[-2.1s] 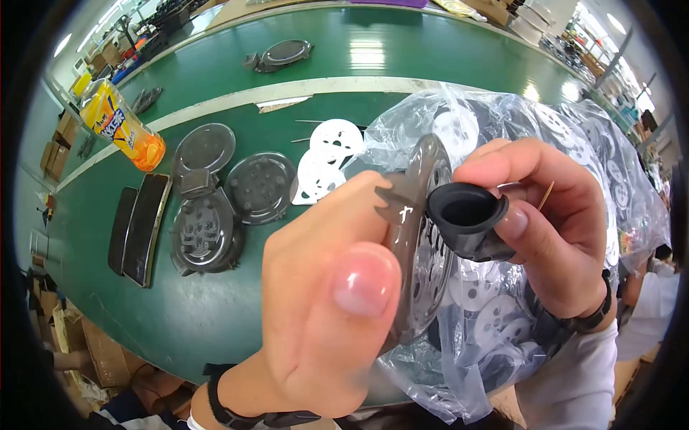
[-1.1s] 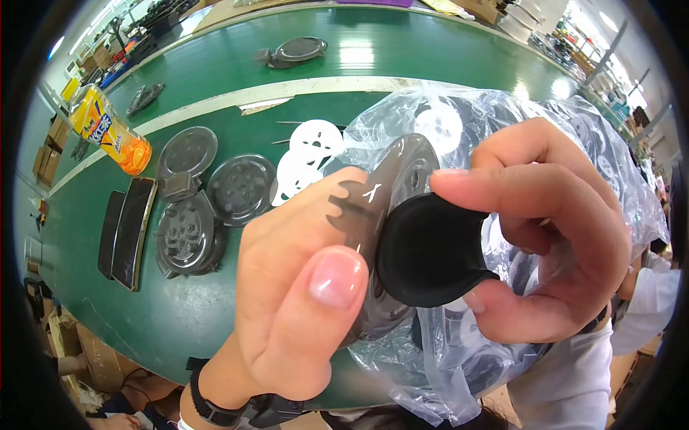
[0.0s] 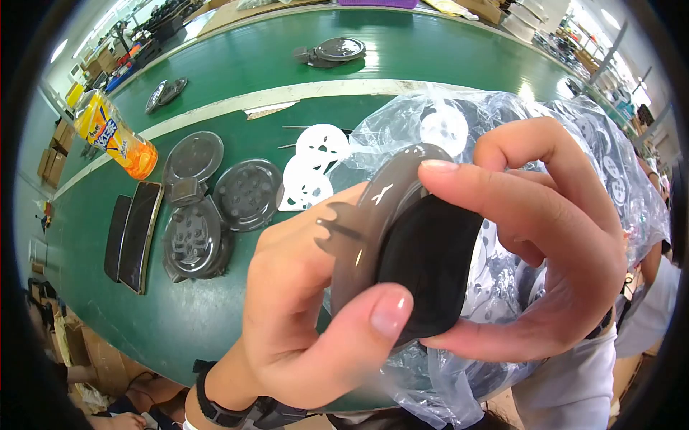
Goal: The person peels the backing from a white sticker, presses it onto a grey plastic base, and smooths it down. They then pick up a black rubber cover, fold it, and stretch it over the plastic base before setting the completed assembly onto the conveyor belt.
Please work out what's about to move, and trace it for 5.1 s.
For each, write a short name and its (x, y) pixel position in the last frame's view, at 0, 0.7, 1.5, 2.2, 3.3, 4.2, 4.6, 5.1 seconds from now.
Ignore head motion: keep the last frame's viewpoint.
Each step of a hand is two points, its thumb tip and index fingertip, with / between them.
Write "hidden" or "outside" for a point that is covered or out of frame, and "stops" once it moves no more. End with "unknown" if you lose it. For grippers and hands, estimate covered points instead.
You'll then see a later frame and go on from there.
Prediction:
translucent grey plastic base: hidden (435, 171) (448, 266) (365, 96) (433, 16) stops
black rubber cover: (426, 263) (434, 192) (465, 297) (366, 83) (435, 13) stops
black rubber cover: hidden hidden hidden hidden (365, 226) (375, 280) (376, 287) (388, 271)
white perforated sticker backing: hidden hidden hidden hidden (361, 228) (369, 284) (369, 290) (377, 278)
wooden toothpick: hidden hidden hidden hidden (460, 199) (458, 269) (453, 279) (464, 251)
right hand: (441, 304)/(447, 179) (467, 296)/(431, 162) (457, 305)/(450, 236) (412, 78)/(409, 103) (480, 198)/(467, 188) (479, 264)/(465, 263) (472, 276)/(461, 271) (451, 264)/(454, 241)

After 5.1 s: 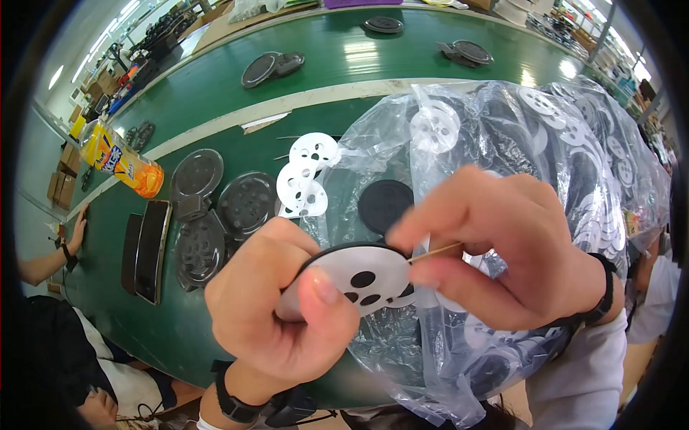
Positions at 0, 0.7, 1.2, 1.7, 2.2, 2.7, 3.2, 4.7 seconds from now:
black rubber cover: (353, 275) (411, 245) (228, 151) (162, 136) (331, 239) (400, 283) (376, 283) (494, 247)
white perforated sticker backing: (355, 281) (415, 273) (468, 242) (304, 160) (297, 175) stops
translucent grey plastic base: (199, 249) (199, 249) (199, 249) (199, 249) (199, 249) (199, 249) (209, 250) (350, 217)
wooden toothpick: (435, 253) hidden hidden hidden hidden hidden hidden (526, 155)
left hand: (337, 268)/(315, 275) (351, 253)/(418, 236) (161, 153)/(216, 165) (127, 161)/(163, 161) (246, 204)/(325, 232) (312, 215)/(399, 230) (222, 250)/(175, 217) (302, 258)/(323, 151)
right hand: (424, 266)/(423, 244) (462, 241)/(469, 245) (502, 222)/(526, 240) (292, 133)/(294, 123) (432, 325)/(341, 200) (489, 423)/(342, 199) (450, 315)/(354, 215) (563, 268)/(474, 166)

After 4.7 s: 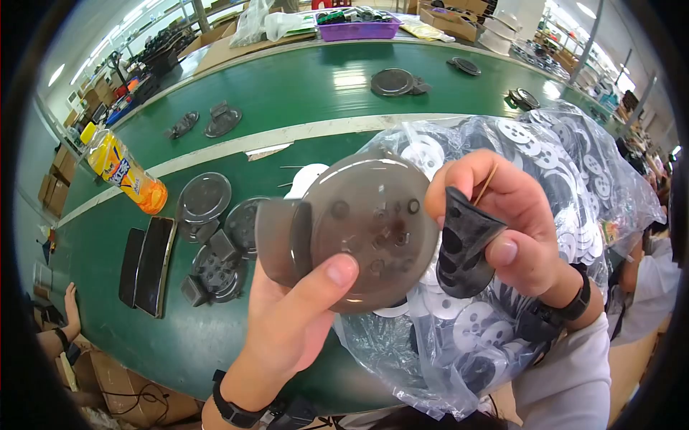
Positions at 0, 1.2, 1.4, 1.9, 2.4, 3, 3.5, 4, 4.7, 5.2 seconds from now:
black rubber cover: (466, 245) (439, 254) (446, 255) (446, 251) (434, 246) (433, 250) (424, 262) (422, 249) (423, 265) (408, 236)
translucent grey plastic base: (364, 231) (400, 260) (412, 267) (407, 246) (394, 231) (392, 230) (403, 235) (405, 247) (406, 253) (394, 235)
wooden toothpick: (486, 184) (502, 192) hidden hidden hidden hidden hidden (497, 197) (497, 170) hidden
left hand: (338, 256)/(340, 182) (379, 326)/(312, 232) (396, 316)/(329, 224) (399, 321)/(360, 219) (400, 324)/(357, 215) (383, 298)/(335, 217) (392, 295)/(368, 249) (395, 280)/(365, 214) (403, 299)/(348, 226) (376, 275)/(348, 199)
right hand: (511, 250)/(452, 193) (458, 264)/(466, 227) (459, 269)/(477, 231) (462, 269)/(492, 247) (440, 288)/(485, 213) (418, 285)/(475, 223) (419, 274)/(468, 230) (455, 226)/(451, 199) (462, 239)/(445, 180) (472, 227)/(469, 196)

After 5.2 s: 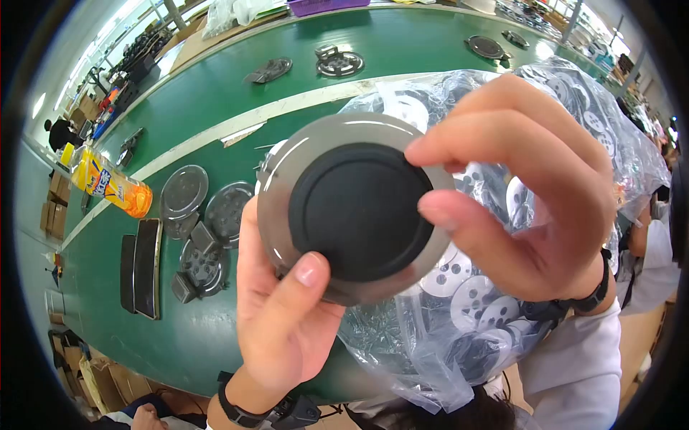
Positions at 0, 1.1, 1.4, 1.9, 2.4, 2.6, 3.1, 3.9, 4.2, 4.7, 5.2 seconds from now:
black rubber cover: (361, 212) (410, 213) (410, 205) (382, 216) (381, 209) (379, 211) (419, 232) (345, 286) (361, 285) (385, 217) (383, 219)
translucent grey plastic base: (355, 210) (349, 188) (349, 188) (317, 175) (325, 185) (326, 190) (332, 189) (337, 194) (336, 203) (336, 201) (347, 208)
wooden toothpick: hidden (444, 126) (439, 129) (465, 128) (467, 124) (472, 131) (450, 116) hidden hidden (429, 149) hidden
left hand: (323, 263)/(295, 173) (340, 290)/(304, 175) (338, 270)/(311, 168) (310, 247)/(289, 154) (317, 286)/(292, 171) (330, 320)/(306, 180) (326, 280)/(282, 185) (364, 276)/(330, 202) (331, 251)/(317, 191) (320, 278)/(281, 203) (336, 281)/(309, 209)
right hand: (448, 193)/(433, 151) (439, 153)/(432, 168) (439, 148)/(406, 159) (430, 166)/(425, 142) (430, 160)/(439, 134) (431, 163)/(441, 136) (438, 153)/(409, 132) (368, 323)/(336, 258) (392, 323)/(360, 240) (387, 233)/(395, 187) (391, 236)/(412, 192)

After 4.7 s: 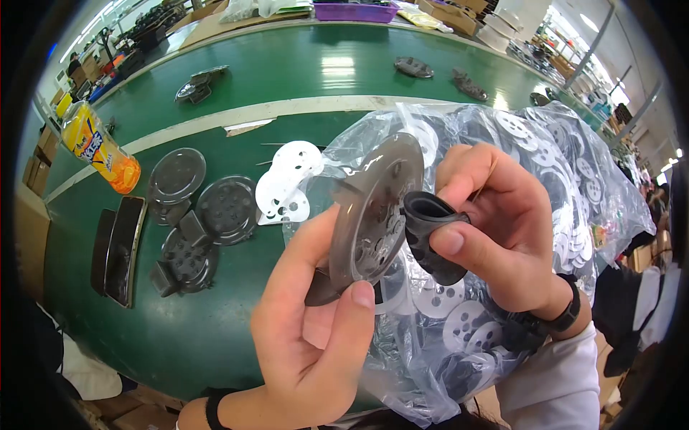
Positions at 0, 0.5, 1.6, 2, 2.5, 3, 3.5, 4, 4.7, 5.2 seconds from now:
black rubber cover: (434, 234) (427, 239) (407, 250) (407, 260) (397, 245) (382, 245) (375, 265) (380, 258) (370, 205) (369, 169)
translucent grey plastic base: (377, 213) (386, 223) (382, 217) (379, 222) (380, 246) (373, 234) (371, 254) (377, 260) (360, 197) (360, 173)
wooden toothpick: (484, 178) hidden hidden hidden (479, 184) (523, 160) (501, 165) (481, 170) (502, 168) hidden
left hand: (352, 290)/(312, 205) (375, 294)/(344, 216) (373, 295)/(344, 220) (362, 286)/(342, 223) (368, 253)/(363, 219) (393, 278)/(352, 213) (404, 302)/(360, 201) (382, 288)/(379, 207) (390, 265)/(370, 214) (297, 205)/(303, 177)
right hand: (437, 250)/(444, 208) (436, 253)/(461, 215) (402, 279)/(447, 211) (388, 285)/(449, 216) (439, 230)/(432, 202) (458, 209)/(462, 124) (489, 170)/(433, 206) (445, 199)/(421, 213) (478, 181)/(459, 167) (413, 142)/(411, 150)

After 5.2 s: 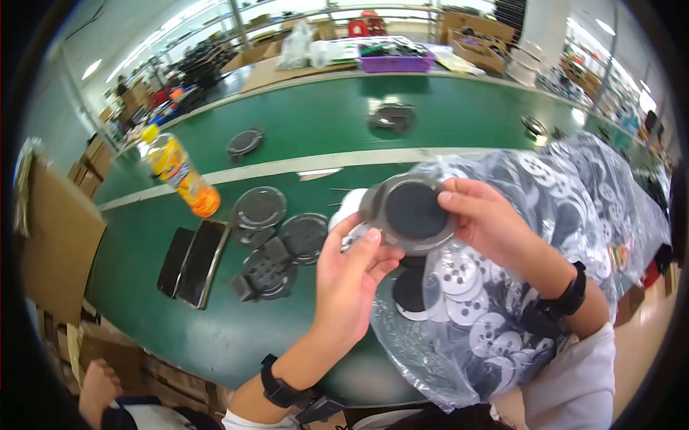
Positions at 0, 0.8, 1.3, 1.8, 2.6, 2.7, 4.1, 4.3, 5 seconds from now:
black rubber cover: (416, 210) (434, 140) stops
translucent grey plastic base: (409, 213) (434, 143) stops
translucent grey plastic base: (304, 238) (316, 233) (317, 242) (307, 224) (318, 281) stops
black rubber cover with white backing: (409, 290) (409, 290) (409, 290) (409, 290) (413, 292) (405, 291) (365, 263) (364, 272) (368, 270)
wooden toothpick: hidden hidden hidden hidden (402, 264) (406, 255) (413, 246) stops
left hand: (369, 233)/(371, 216) (322, 246)/(305, 223) (339, 258)/(312, 215) (363, 230)/(311, 193) (312, 220)/(313, 215) (338, 218)/(340, 219) (380, 263)/(359, 238) (378, 271)/(357, 243) (386, 268)/(356, 245)
right hand: (443, 193)/(442, 198) (384, 218)/(383, 235) (400, 231)/(387, 244) (416, 209)/(411, 210) (419, 286)/(414, 268) (415, 279)/(415, 267) (428, 241)/(413, 244) (427, 245)/(415, 249) (432, 243)/(418, 239)

